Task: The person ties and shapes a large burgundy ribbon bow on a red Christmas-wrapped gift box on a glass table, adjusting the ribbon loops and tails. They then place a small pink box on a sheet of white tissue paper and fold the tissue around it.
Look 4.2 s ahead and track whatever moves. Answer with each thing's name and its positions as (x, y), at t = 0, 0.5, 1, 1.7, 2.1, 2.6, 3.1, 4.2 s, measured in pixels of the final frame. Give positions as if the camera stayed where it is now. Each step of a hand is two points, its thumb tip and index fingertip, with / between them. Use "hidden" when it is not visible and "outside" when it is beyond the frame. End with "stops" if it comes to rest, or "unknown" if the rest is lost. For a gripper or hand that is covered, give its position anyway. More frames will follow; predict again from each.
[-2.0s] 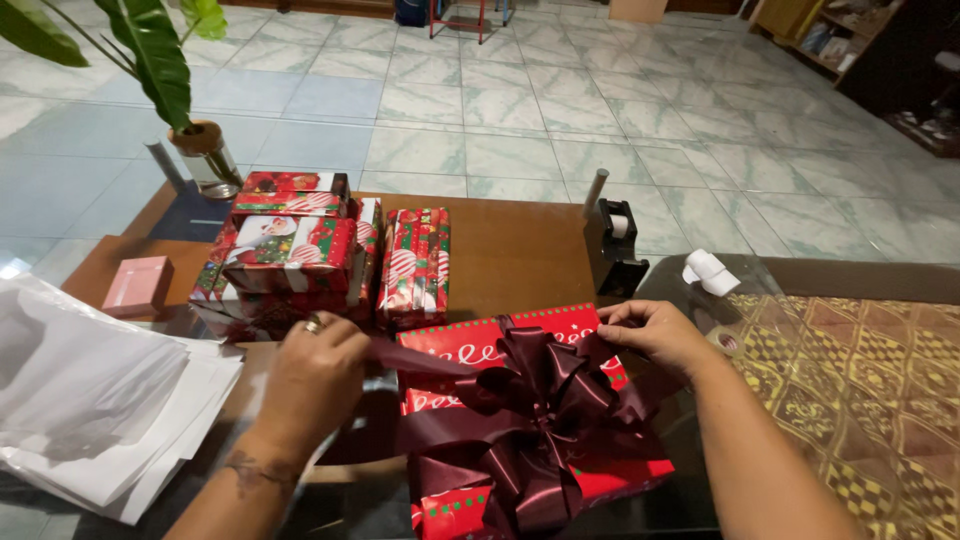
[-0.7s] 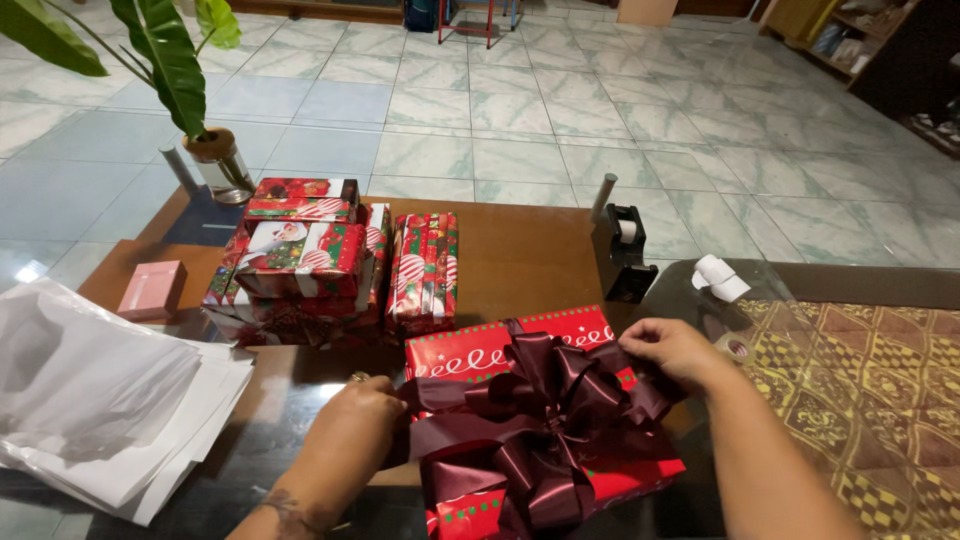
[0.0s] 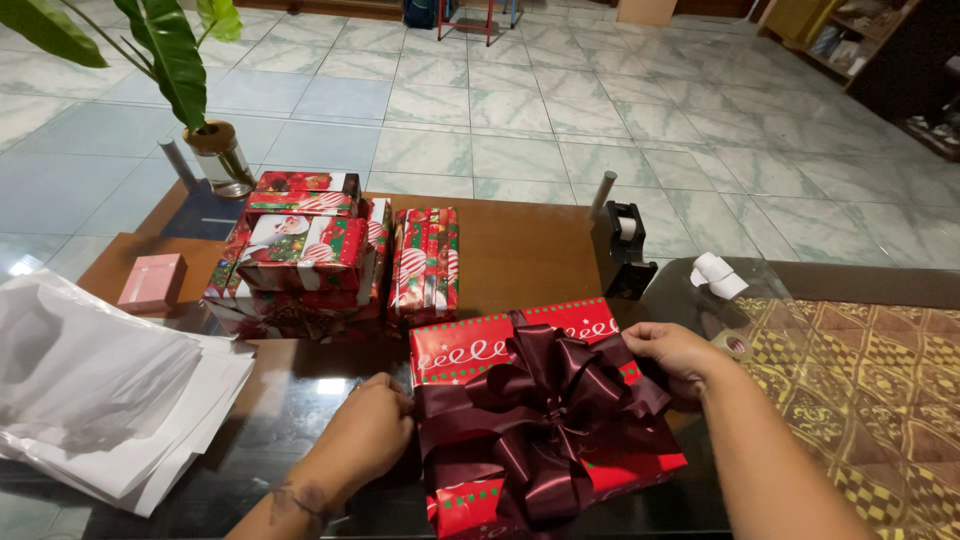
red Christmas-wrapped gift box: (543, 415) (560, 383) (565, 368) (570, 366) (560, 363) (575, 385) (585, 398) (526, 415)
burgundy satin ribbon bow: (555, 409) (573, 412) (579, 415) (576, 390) (572, 390) (570, 445) (602, 387) (529, 427)
left hand: (402, 418)/(411, 414) (431, 358)/(442, 386) (433, 349)/(456, 347) (430, 338)/(463, 338) (424, 338)/(455, 332) (421, 325)/(442, 312) (424, 438)/(432, 351) (461, 466)/(462, 430)
right hand: (622, 338)/(615, 345) (661, 319)/(645, 306) (682, 309)/(666, 288) (684, 316)/(658, 295) (681, 304)/(674, 295) (750, 306)/(698, 289) (697, 410)/(664, 333) (572, 429)/(582, 409)

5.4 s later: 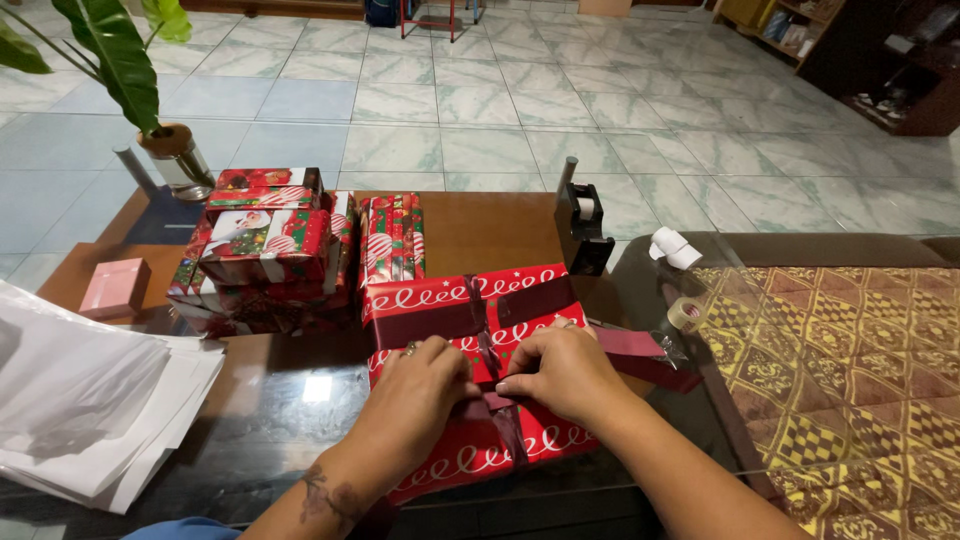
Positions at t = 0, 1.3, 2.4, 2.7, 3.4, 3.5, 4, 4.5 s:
red Christmas-wrapped gift box: (487, 382) (492, 369) (501, 366) (501, 356) stops
burgundy satin ribbon bow: (492, 393) (492, 381) (504, 376) (503, 365) stops
left hand: (476, 390)/(462, 381) (475, 407)/(485, 363) (507, 458)/(492, 390) (489, 423)/(490, 388) stops
right hand: (503, 390)/(516, 375) (491, 390)/(503, 383) (592, 227)/(604, 240) (604, 220)/(610, 239) (618, 237)/(616, 245) (617, 242)/(616, 252) (610, 249)/(620, 258) (596, 247)/(597, 252)

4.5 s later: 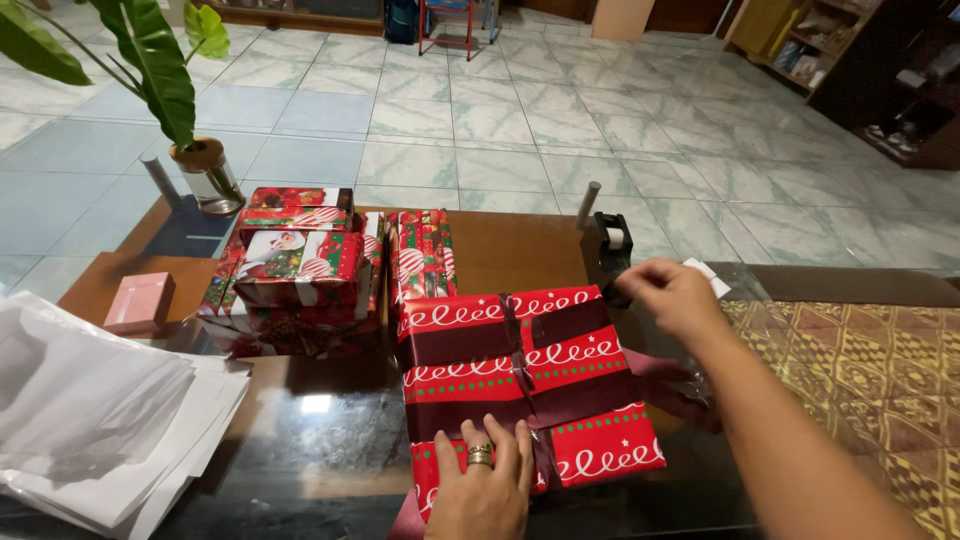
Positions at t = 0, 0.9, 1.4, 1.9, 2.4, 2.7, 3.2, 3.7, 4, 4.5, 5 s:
red Christmas-wrapped gift box: (525, 395) (519, 407) (515, 405) (513, 399) (509, 401) (511, 398) (516, 400) (516, 400) (517, 393) (562, 327) (562, 366)
burgundy satin ribbon bow: (530, 405) (523, 408) (517, 406) (515, 401) (511, 405) (512, 401) (519, 405) (512, 408) (518, 400) (560, 389) (565, 392)
left hand: (517, 470)/(517, 420) (516, 475)/(513, 423) (514, 481)/(509, 420) (512, 477)/(506, 425) (513, 477)/(510, 427) (516, 481)/(517, 427) (506, 471)/(509, 413) (406, 400)/(386, 377) (418, 416)/(419, 398) (364, 324)/(396, 335) (417, 324)/(414, 351)
right hand: (625, 284)/(625, 288) (520, 421)/(512, 408) (511, 418)/(508, 395) (510, 413)/(509, 381) (507, 428)/(513, 384) (505, 418)/(518, 376) (529, 416)/(554, 383) (643, 366)/(639, 376) (616, 377)/(613, 400) (738, 325)/(697, 321) (681, 302)/(680, 329)

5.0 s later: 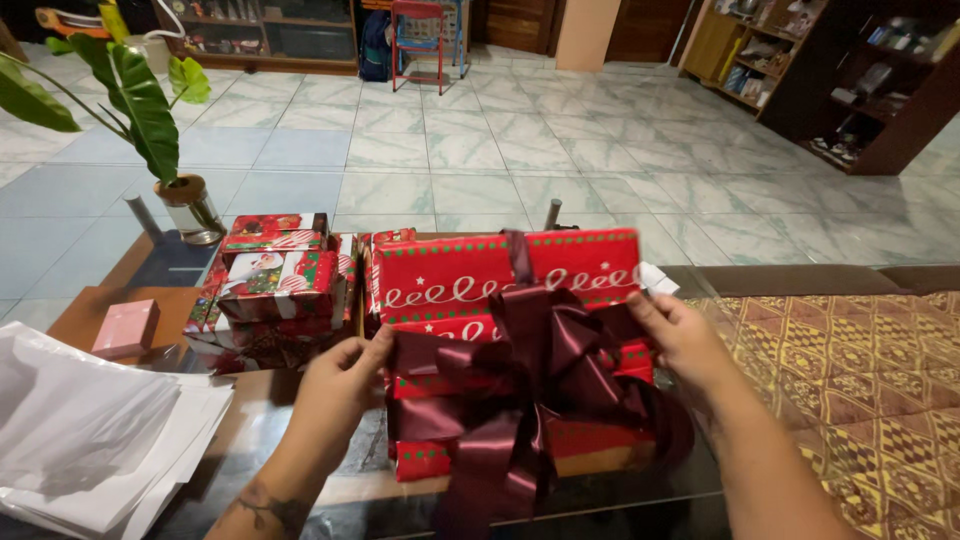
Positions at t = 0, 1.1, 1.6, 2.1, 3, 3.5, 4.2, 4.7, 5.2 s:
red Christmas-wrapped gift box: (518, 357) (479, 411) stops
burgundy satin ribbon bow: (531, 387) (489, 425) (489, 414) (500, 402) (500, 402) (494, 404) (486, 411) stops
left hand: (390, 333)/(389, 360) (452, 417)/(455, 395) (439, 397)/(451, 374) (482, 431)/(509, 380) (514, 437)/(519, 425) (477, 462)/(488, 401) (446, 367)/(448, 361) (417, 367)/(421, 335) (312, 350)/(317, 308)
right hand: (630, 298)/(633, 323) (514, 441)/(510, 426) (549, 388)/(543, 377) (545, 442)/(547, 411) (571, 386)/(575, 379) (574, 416)/(566, 376) (516, 411)/(518, 389) (534, 423)/(512, 404) (567, 407)/(553, 382)

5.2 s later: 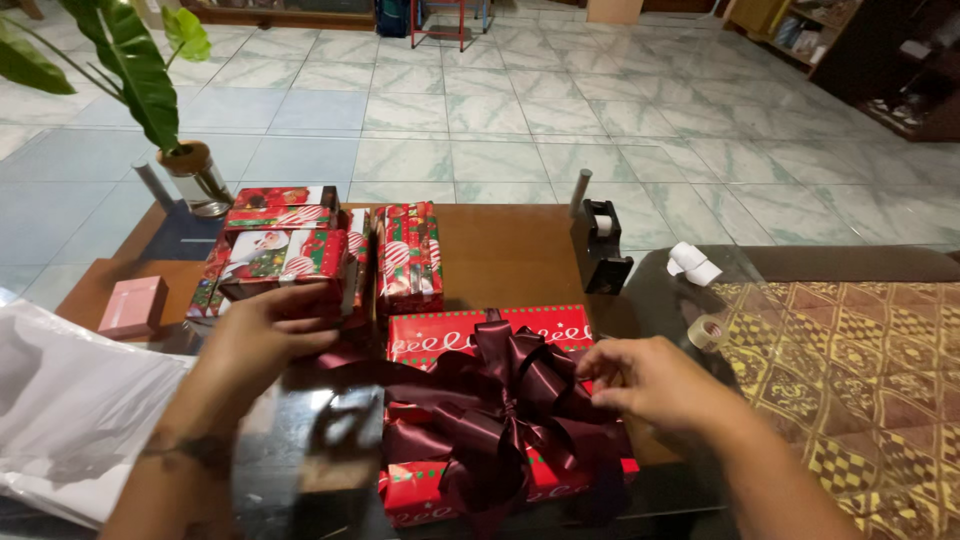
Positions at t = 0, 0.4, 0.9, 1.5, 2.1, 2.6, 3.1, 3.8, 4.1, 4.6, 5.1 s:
red Christmas-wrapped gift box: (502, 413) (502, 413) (502, 413) (504, 412) (499, 402) (508, 400) (500, 388) (499, 387) (485, 386) (495, 387) (483, 403)
burgundy satin ribbon bow: (507, 408) (506, 403) (513, 404) (515, 400) (510, 394) (519, 386) (507, 386) (518, 383) (498, 387) (496, 389) (477, 398)
left hand: (320, 332)/(327, 287) (397, 356)/(400, 324) (538, 419)/(539, 401) (514, 367)/(509, 363) (512, 357)/(504, 353) (538, 456)/(539, 425) (435, 404)/(438, 358) (388, 352)/(376, 336) (446, 384)/(428, 346) (431, 403)/(426, 377) (427, 339)/(426, 332)
right hand: (594, 399)/(579, 372) (609, 392)/(595, 360) (605, 387)/(582, 362) (586, 392)/(582, 355) (564, 510)/(561, 472) (589, 329)/(583, 364) (557, 314)/(551, 310) (556, 296)/(576, 270) (504, 329)/(485, 288) (493, 362)/(483, 349) (515, 379)/(486, 375)

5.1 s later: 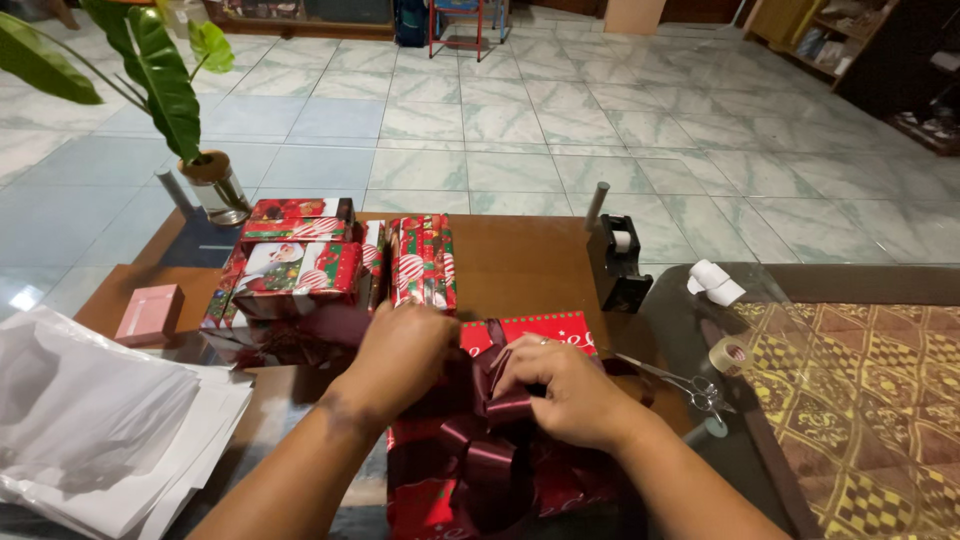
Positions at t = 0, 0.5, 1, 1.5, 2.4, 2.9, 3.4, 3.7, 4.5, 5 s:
red Christmas-wrapped gift box: (502, 432) (498, 429) (505, 431) (511, 434) (503, 425) (508, 429) (516, 430) (510, 431) (543, 434) (556, 444)
burgundy satin ribbon bow: (495, 423) (494, 418) (510, 419) (521, 429) (512, 421) (520, 422) (526, 419) (523, 419) (551, 434) (584, 438)
left hand: (445, 359)/(444, 352) (491, 326)/(506, 292) (470, 347)/(464, 321) (574, 417)/(564, 382) (543, 413)/(558, 392) (573, 399)/(568, 343) (446, 372)/(414, 352) (448, 360)/(427, 340) (469, 398)/(429, 310) (475, 410)/(528, 363)
right hand: (535, 406)/(506, 400) (522, 395)/(501, 375) (611, 437)/(596, 399) (613, 421)/(609, 399) (517, 328)/(509, 322) (539, 281)/(535, 260) (530, 331)/(535, 265) (518, 318)/(510, 286) (483, 356)/(477, 328) (643, 316)/(624, 285)

